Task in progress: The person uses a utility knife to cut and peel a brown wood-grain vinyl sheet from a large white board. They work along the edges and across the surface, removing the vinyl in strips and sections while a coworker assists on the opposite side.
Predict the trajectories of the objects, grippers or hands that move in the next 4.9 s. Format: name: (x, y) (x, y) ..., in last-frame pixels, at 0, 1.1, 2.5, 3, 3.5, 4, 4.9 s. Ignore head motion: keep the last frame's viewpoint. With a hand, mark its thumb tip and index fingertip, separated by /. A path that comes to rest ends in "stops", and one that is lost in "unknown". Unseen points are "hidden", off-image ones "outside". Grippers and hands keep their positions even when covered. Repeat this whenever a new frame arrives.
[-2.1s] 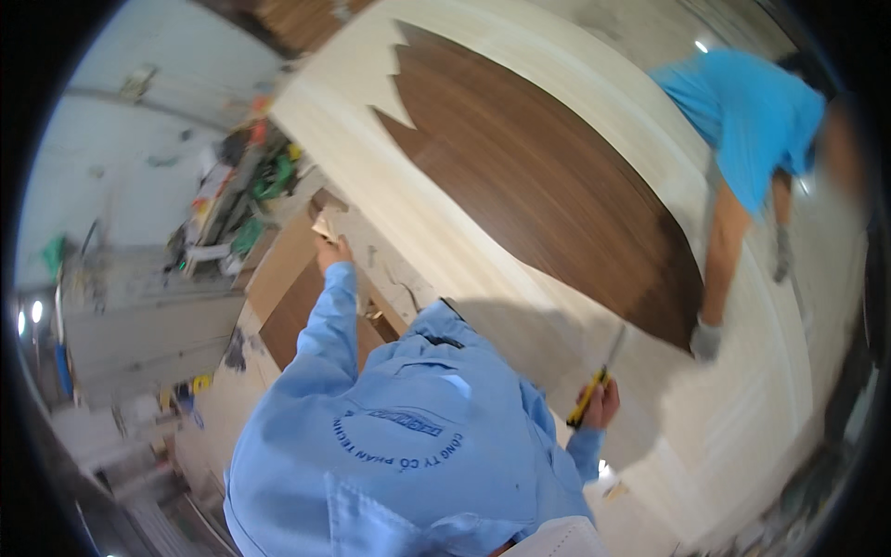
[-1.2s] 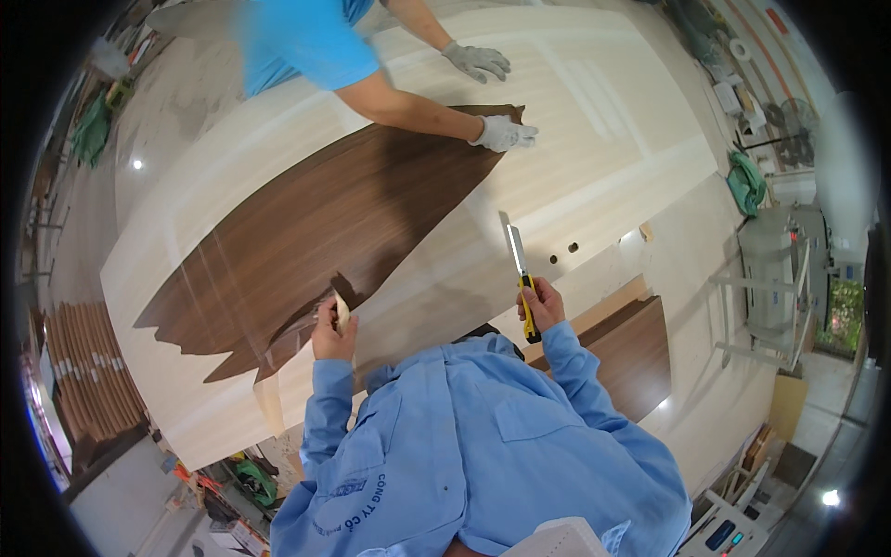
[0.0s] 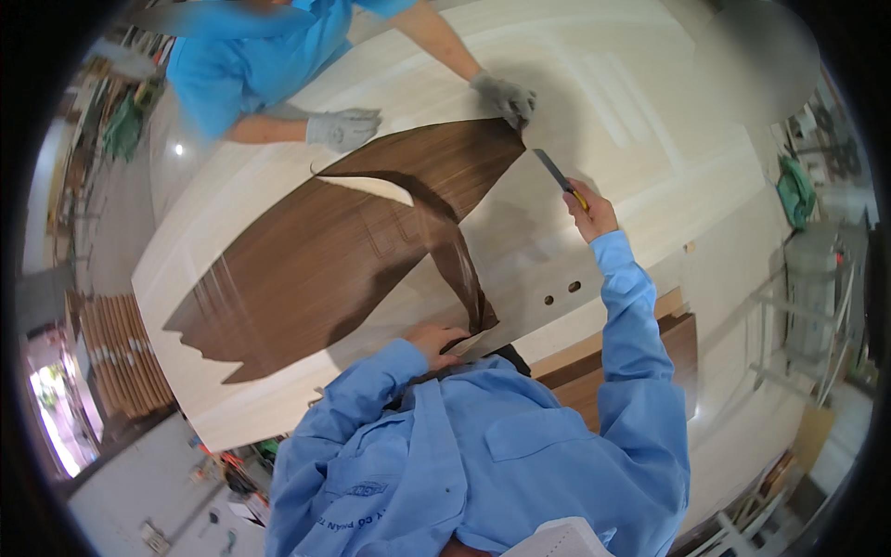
yellow utility knife: (571, 191) hidden (399, 172) (478, 140) (552, 118) (629, 184) (618, 221)
long brown vinyl strip: (439, 227) (276, 338) (290, 357) (284, 355) (287, 357) (280, 342) (293, 323)
left hand: (464, 359)/(468, 326) (378, 385)/(364, 379) (348, 381)/(330, 381) (347, 384)/(329, 387) (345, 386)/(328, 391) (355, 374)/(331, 377) (364, 363)/(345, 365)
right hand: (567, 195)/(568, 185) (405, 169)/(402, 164) (417, 161)/(414, 160) (496, 132)/(489, 133) (574, 111)/(562, 113) (617, 148)/(610, 156) (616, 184)/(607, 191)

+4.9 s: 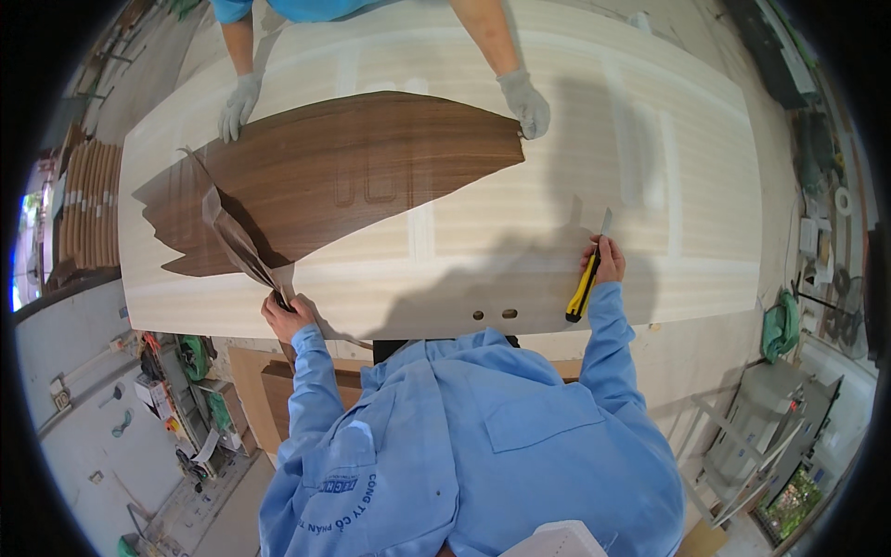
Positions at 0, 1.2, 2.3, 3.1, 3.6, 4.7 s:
long brown vinyl strip: (234, 237) (188, 234) stops
curled cream-backed brown vinyl strip: hidden (515, 150) (526, 166) (527, 158) (525, 165) (478, 160)
left hand: (290, 299)/(272, 293) (510, 162)/(509, 140) (532, 157)/(542, 164) (502, 141)/(506, 148) (531, 163)/(537, 167) (359, 186)/(380, 163)
right hand: (605, 236)/(593, 238) (608, 232)/(596, 232) (626, 251)/(614, 248) (628, 252)/(617, 250) (630, 252)/(618, 250) (636, 243)/(625, 243)

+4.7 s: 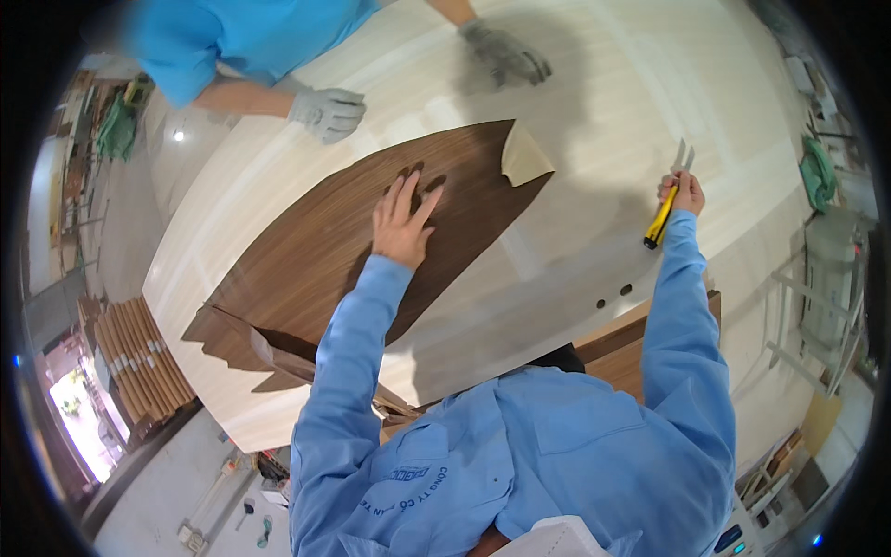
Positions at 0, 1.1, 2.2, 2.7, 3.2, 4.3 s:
yellow utility knife: (668, 203) (624, 202) (546, 301) (546, 298) (584, 266) (524, 325)
curled cream-backed brown vinyl strip: (523, 156) (503, 170) (367, 238) (343, 266) hidden (210, 324)
left hand: (420, 230)/(433, 200) (509, 169)/(508, 190) (439, 293)/(412, 247) (378, 298)/(381, 305) unknown
right hand: (686, 169)/(676, 172) (648, 172)/(640, 174) (569, 268)/(561, 271) (571, 267)/(562, 269) (605, 241)/(592, 241) (547, 298)/(528, 294)

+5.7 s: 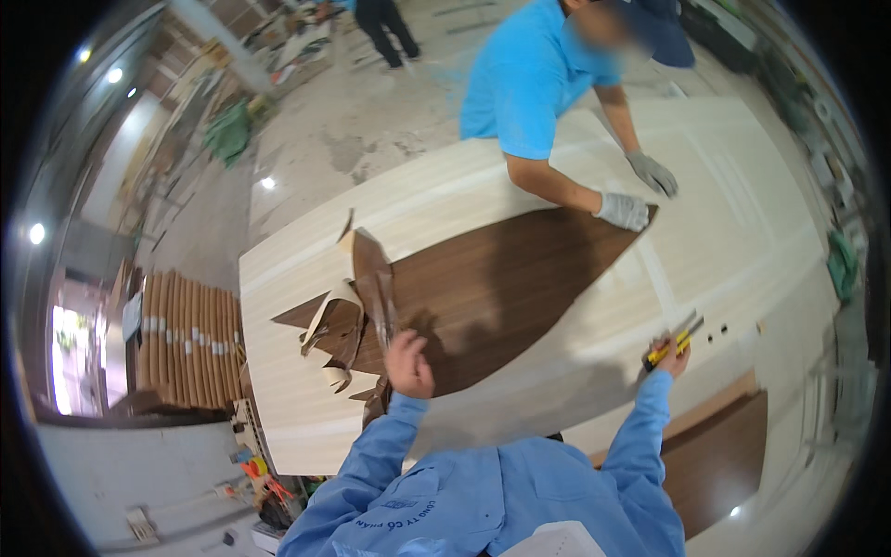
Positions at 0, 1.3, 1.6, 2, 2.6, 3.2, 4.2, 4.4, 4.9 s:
yellow utility knife: (671, 344) (693, 225) stops
left hand: (418, 359)/(420, 342) (644, 206)/(647, 204) stops
right hand: (670, 336)/(683, 331) (689, 223)/(700, 217) stops

